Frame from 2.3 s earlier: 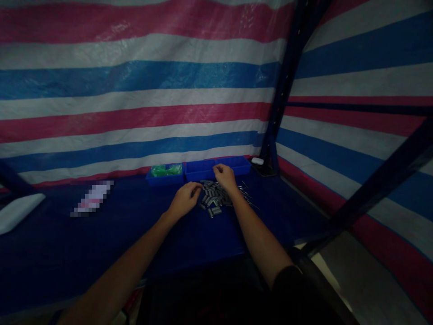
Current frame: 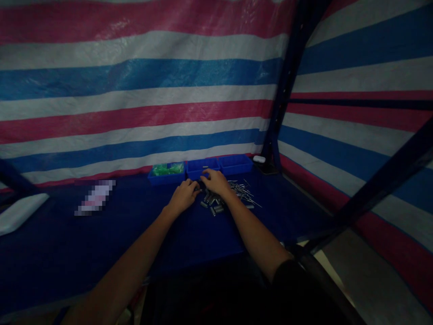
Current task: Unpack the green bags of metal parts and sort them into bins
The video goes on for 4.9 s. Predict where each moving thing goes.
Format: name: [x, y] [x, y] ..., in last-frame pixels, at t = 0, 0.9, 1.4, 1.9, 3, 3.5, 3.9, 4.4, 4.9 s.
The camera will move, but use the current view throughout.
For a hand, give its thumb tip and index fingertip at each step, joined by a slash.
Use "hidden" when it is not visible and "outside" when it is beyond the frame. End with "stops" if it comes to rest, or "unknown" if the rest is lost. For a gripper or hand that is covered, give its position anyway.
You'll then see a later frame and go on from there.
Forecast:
grey metal sleeve: hidden [193, 179] [199, 166] [214, 156] hidden hidden hidden hidden hidden
left hand: [198, 192]/[200, 189] [192, 181]/[192, 182] [203, 195]/[202, 196] [202, 207]/[203, 203] [191, 182]/[191, 184] [193, 183]/[194, 186] [195, 184]/[194, 180] [194, 183]/[195, 180] [190, 179]/[191, 177]
right hand: [201, 177]/[202, 173] [194, 181]/[194, 178] [203, 166]/[201, 166] [220, 156]/[216, 156] [196, 181]/[198, 184] [197, 181]/[197, 187] [198, 177]/[197, 187] [197, 178]/[196, 188] [196, 177]/[193, 183]

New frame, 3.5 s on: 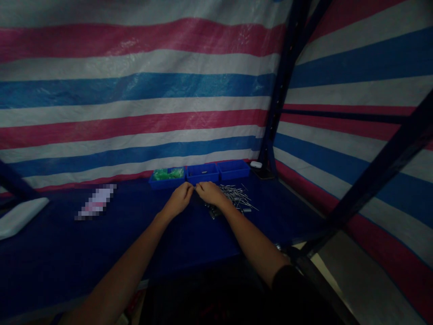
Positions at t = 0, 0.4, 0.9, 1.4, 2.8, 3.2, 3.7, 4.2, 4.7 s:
shiny metal sleeve: [194, 187] [195, 185] [193, 185] [192, 183] [212, 165] hidden hidden hidden hidden
left hand: [193, 188]/[194, 190] [195, 188]/[194, 184] [194, 187]/[195, 184] [190, 183]/[191, 181] [207, 205]/[205, 200] [203, 203]/[203, 201] [203, 202]/[204, 200] [193, 187]/[195, 187] [195, 189]/[196, 189]
right hand: [196, 185]/[197, 191] [198, 182]/[197, 191] [197, 182]/[196, 192] [196, 181]/[193, 187] [210, 170]/[211, 169] [247, 178]/[244, 182] [234, 187]/[235, 188] [197, 188]/[196, 190] [204, 191]/[199, 193]

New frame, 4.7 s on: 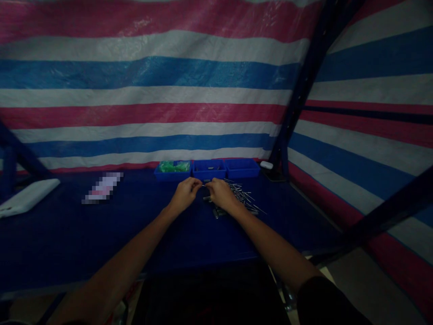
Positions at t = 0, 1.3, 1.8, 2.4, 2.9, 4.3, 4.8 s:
thin metal pin: [204, 185] [203, 183] [204, 182] [202, 182] [237, 168] hidden hidden
left hand: [200, 185]/[201, 185] [201, 183]/[202, 189] [200, 182]/[201, 187] [198, 180]/[198, 190] [209, 191]/[206, 199] [207, 190]/[207, 185] [201, 182]/[201, 188]
right hand: [209, 188]/[204, 189] [210, 185]/[204, 185] [210, 184]/[204, 179] [205, 186]/[203, 183] [237, 168]/[237, 168] [216, 189]/[214, 190] [208, 185]/[209, 188]

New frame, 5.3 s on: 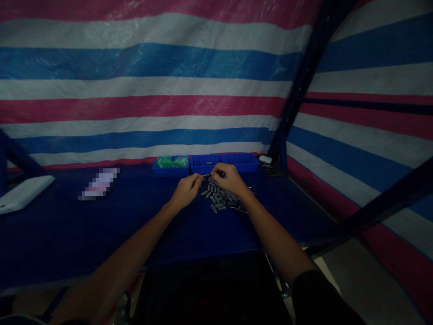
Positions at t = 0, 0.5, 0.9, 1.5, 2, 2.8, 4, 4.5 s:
left hand: [203, 178]/[205, 182] [218, 192]/[221, 191] [217, 194]/[217, 194] [202, 182]/[203, 183] [199, 177]/[201, 172] [200, 175]/[200, 179] [207, 186]/[209, 186] [205, 182]/[206, 181]
right hand: [214, 173]/[215, 177] [242, 157]/[243, 155] [232, 165]/[232, 167] [219, 172]/[219, 174] [206, 179]/[204, 180] [206, 176]/[205, 174] [224, 175]/[225, 175] [206, 182]/[208, 183]

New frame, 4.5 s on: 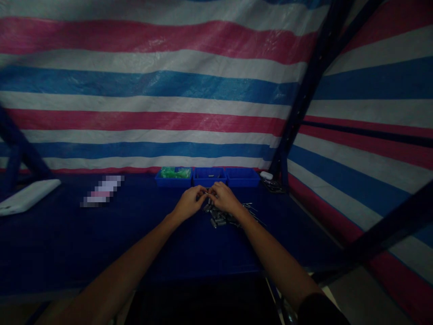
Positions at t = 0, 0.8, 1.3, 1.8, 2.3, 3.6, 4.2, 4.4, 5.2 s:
thin metal pin: [207, 191] [205, 189] [236, 164] hidden hidden hidden hidden hidden hidden
grey metal sleeve: hidden hidden hidden hidden hidden hidden [204, 193] [205, 189] [218, 174]
left hand: [206, 196]/[208, 194] [204, 190]/[204, 195] [215, 195]/[218, 197] unknown
right hand: [207, 196]/[209, 196] [207, 191]/[210, 197] [235, 170]/[237, 168] [227, 193]/[225, 194] [226, 183]/[221, 181] [238, 173]/[242, 172] [206, 197]/[204, 191] [207, 191]/[207, 193] [225, 171]/[228, 163]

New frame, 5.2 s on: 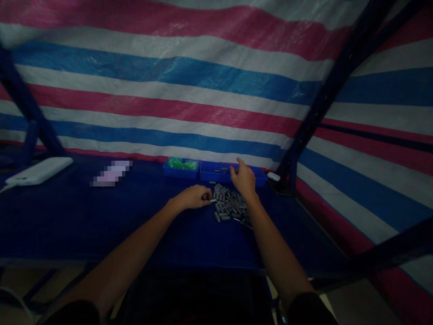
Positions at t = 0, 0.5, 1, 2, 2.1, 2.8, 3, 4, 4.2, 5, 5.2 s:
grey metal sleeve: [213, 200] [211, 185] [213, 180] [208, 181] [209, 181] hidden hidden hidden hidden hidden hidden
grey metal sleeve: hidden hidden hidden hidden hidden [210, 192] [212, 188] [214, 177] [227, 160] hidden hidden
left hand: [211, 203]/[210, 200] [210, 185]/[210, 190] [212, 181]/[212, 179] [207, 173]/[208, 185] [207, 173]/[208, 186] [208, 194]/[207, 193] [210, 190]/[209, 191] [213, 183]/[215, 189] [218, 198]/[220, 195] [207, 183]/[208, 189] [208, 179]/[208, 190]
right hand: [234, 166]/[237, 159] [214, 188]/[212, 182] [215, 183]/[212, 182] [213, 185]/[210, 180] [213, 185]/[210, 181] [217, 184]/[217, 181] [215, 189]/[212, 184] [220, 178]/[217, 174] [231, 167]/[232, 160] [212, 188]/[210, 183] [213, 188]/[211, 185]

